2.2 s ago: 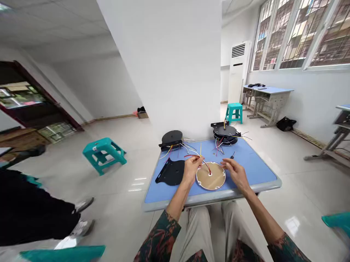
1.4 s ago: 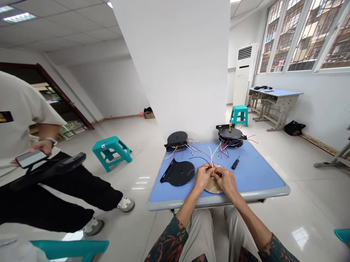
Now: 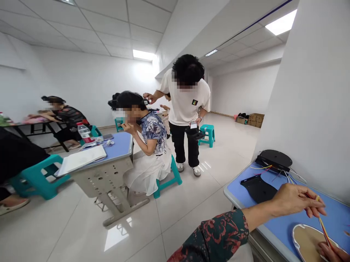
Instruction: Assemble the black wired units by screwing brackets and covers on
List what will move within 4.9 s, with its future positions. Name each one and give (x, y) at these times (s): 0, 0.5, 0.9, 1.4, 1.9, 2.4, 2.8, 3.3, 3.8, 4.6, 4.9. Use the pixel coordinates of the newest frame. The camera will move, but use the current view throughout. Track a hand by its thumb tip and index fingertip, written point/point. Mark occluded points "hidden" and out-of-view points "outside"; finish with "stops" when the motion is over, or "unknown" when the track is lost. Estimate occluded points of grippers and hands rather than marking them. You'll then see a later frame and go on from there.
black round bracket plate: (260, 189) (260, 189) (260, 189) (260, 189) (260, 189) (260, 189) (263, 195) (266, 190) (288, 202) (292, 210) (294, 211)
tan disc with colored wires: (317, 246) (320, 257) (323, 258) (326, 260) (328, 261) (326, 261) (323, 258) (324, 258) outside outside outside
left hand: (342, 217)/(323, 207) outside/(345, 223) (332, 211)/(320, 208) (322, 201)/(317, 197) (335, 223)/(329, 218) (325, 218)/(325, 213) (252, 182)/(251, 177) (253, 179)/(253, 182) (291, 223)/(282, 224) (297, 223)/(282, 226) unknown

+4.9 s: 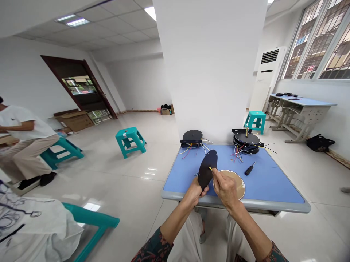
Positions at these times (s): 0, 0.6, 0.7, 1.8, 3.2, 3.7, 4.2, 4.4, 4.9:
black round bracket plate: (208, 169) (210, 170) (210, 170) (212, 175) (213, 178) (216, 177) (219, 176) stops
right hand: (215, 175)/(210, 169) (215, 174)/(211, 171) (214, 174)/(211, 171) (217, 175)/(215, 183) (217, 179)/(219, 190) (219, 179)/(217, 185) (225, 177)/(220, 180) (226, 176)/(220, 179) (226, 178)/(218, 178)

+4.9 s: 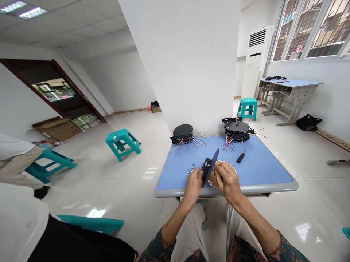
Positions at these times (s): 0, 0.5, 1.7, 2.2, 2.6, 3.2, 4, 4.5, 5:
black round bracket plate: (210, 167) (211, 167) (211, 166) (213, 167) (214, 169) (214, 167) (217, 168) (216, 162) (215, 160)
tan disc with colored wires: (221, 175) (222, 175) (220, 178) (222, 180) (221, 181) (223, 182) (222, 184) (218, 180) (219, 177)
left hand: (206, 172)/(201, 178) (210, 174)/(208, 179) (200, 170)/(199, 175) (199, 169)/(198, 174) (198, 169)/(200, 175) (196, 167)/(199, 171) (197, 161)/(198, 161) (197, 158)/(198, 158) (197, 159)/(199, 163)
right hand: (215, 169)/(208, 170) (216, 168)/(211, 170) (216, 167)/(212, 170) (214, 170)/(218, 178) (217, 169)/(220, 179) (225, 167)/(223, 166) (213, 160)/(213, 161) (212, 145)/(214, 147) (226, 141)/(226, 139)

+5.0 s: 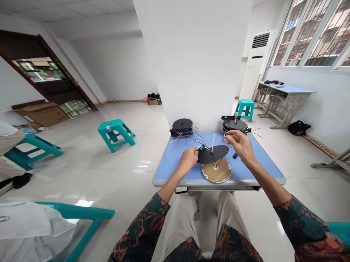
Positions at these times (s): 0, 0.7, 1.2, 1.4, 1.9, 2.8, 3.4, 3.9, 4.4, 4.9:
black round bracket plate: (213, 154) (210, 151) (208, 152) (208, 152) (206, 153) (206, 154) (208, 155) (210, 157) (213, 158) (214, 161)
left hand: (196, 152)/(198, 156) (197, 154)/(197, 157) (198, 155)/(196, 158) (199, 157)/(197, 159) (199, 158)/(199, 160) (199, 160)/(198, 162) (198, 158)/(196, 162) (195, 157)/(197, 160) (196, 156)/(199, 159) (198, 153)/(200, 154)
right hand: (226, 136)/(226, 134) (218, 152)/(214, 151) (224, 154)/(223, 156) (222, 157)/(219, 157) (214, 157)/(210, 159) (212, 158)/(208, 159) (212, 157)/(209, 160) (216, 160)/(216, 166) (219, 161)/(220, 159) (218, 153)/(218, 156)

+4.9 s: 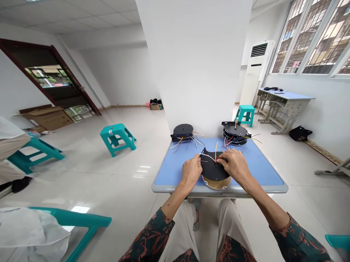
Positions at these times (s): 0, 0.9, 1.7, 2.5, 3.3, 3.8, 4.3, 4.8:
black round bracket plate: (214, 167) (213, 165) (216, 172) (216, 174) (215, 175) (214, 180) (222, 176) (226, 177)
tan disc with colored wires: (217, 182) (217, 179) (216, 182) hidden hidden (217, 183) (222, 179) (224, 180)
left hand: (198, 159)/(200, 159) (197, 157)/(199, 158) (200, 163)/(201, 164) (203, 176)/(199, 165) (206, 191)/(198, 178) (209, 186)/(201, 176) (211, 182)/(206, 168) (213, 177)/(210, 168)
right hand: (219, 159)/(218, 162) (211, 161)/(211, 163) (217, 155)/(218, 160) (246, 160)/(242, 163) (223, 170)/(227, 165) (225, 180)/(231, 180) (232, 174)/(228, 172) (234, 176)/(231, 179)

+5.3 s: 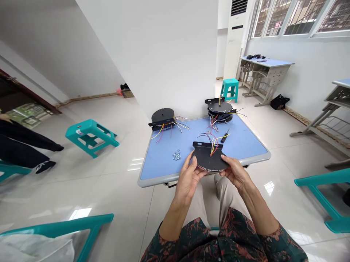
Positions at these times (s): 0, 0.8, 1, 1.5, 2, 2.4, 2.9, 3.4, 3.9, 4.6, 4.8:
black round bracket plate: (211, 157) (207, 156) (206, 157) (208, 159) (210, 160) (211, 162) stops
left hand: (197, 155)/(196, 149) (191, 150)/(194, 154) (190, 151)/(194, 154) (190, 155)/(195, 148) (190, 157)/(195, 150) (201, 174)/(194, 152) (202, 178)/(193, 155) (201, 179)/(192, 155) (200, 179)/(191, 156) (199, 177)/(194, 156) (200, 178)/(195, 156)
right hand: (219, 155)/(219, 159) (217, 156)/(216, 160) (216, 158)/(216, 161) (216, 163)/(216, 161) (217, 165)/(218, 161) (218, 166)/(217, 158) stops

